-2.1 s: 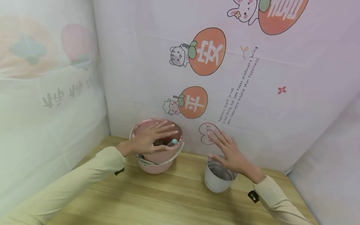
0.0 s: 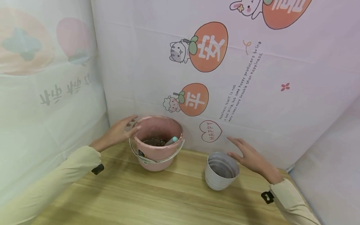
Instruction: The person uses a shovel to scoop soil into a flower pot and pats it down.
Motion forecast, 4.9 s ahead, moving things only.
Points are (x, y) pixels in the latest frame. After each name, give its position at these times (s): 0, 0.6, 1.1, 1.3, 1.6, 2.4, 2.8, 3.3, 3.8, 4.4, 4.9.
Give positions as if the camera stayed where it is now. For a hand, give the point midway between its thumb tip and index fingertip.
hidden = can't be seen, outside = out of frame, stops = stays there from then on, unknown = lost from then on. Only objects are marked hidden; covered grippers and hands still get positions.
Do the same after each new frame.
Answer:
white ribbed flower pot: (222, 171) (222, 171) (222, 171) (222, 171) (221, 171) (216, 164) (214, 162) (209, 159) (209, 159) stops
left hand: (142, 121) (141, 123) (139, 124) (139, 125) (139, 126) (140, 127) (143, 130) (144, 131) (141, 122) (143, 127) (143, 127)
right hand: (231, 146) (232, 151) (234, 158) (234, 160) (234, 161) (234, 159) (231, 158) (226, 157) (225, 156) (223, 154) (222, 143)

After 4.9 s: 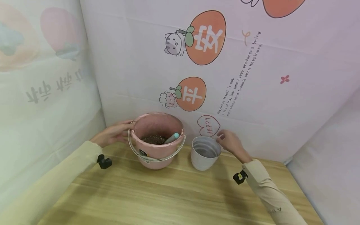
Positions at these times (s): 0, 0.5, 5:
right hand: (220, 138) (212, 131) unknown

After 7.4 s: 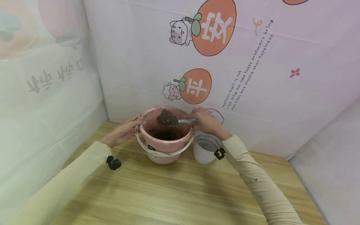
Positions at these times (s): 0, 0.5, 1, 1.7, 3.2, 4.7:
small light blue shovel: (179, 121) (187, 117) (196, 115) (216, 117) (227, 138) (223, 117)
right hand: (189, 124) (198, 120) (208, 118) (228, 120) (239, 137) (238, 115)

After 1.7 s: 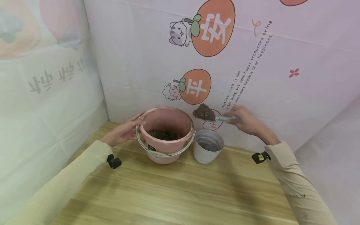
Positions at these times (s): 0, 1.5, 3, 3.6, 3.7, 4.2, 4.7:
small light blue shovel: (216, 117) (226, 138) (223, 117) (211, 112) (205, 112) (194, 115) (183, 127)
right hand: (227, 120) (239, 137) (238, 115) (227, 110) (222, 111) (208, 113) (189, 121)

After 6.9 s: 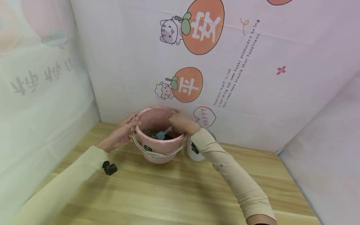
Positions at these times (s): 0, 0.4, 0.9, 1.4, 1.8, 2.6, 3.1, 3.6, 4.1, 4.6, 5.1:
small light blue shovel: (165, 133) (164, 133) (163, 134) (163, 132) (166, 128) (169, 124) (171, 122) (176, 120) (182, 116) (189, 114) (202, 115)
right hand: (174, 129) (174, 129) (172, 131) (173, 130) (176, 128) (177, 125) (180, 124) (185, 122) (192, 118) (200, 116) (212, 117)

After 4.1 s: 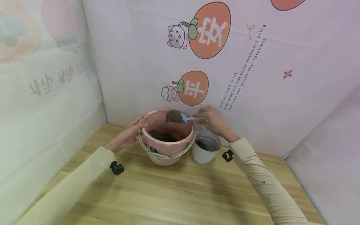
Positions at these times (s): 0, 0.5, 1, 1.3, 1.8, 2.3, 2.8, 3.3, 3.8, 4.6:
small light blue shovel: (187, 119) (195, 117) (207, 118) (214, 119) (221, 122) (228, 129) (228, 135) (228, 132) (226, 131) (221, 124)
right hand: (197, 120) (205, 119) (217, 119) (223, 120) (232, 124) (238, 131) (239, 135) (240, 129) (239, 127) (235, 124)

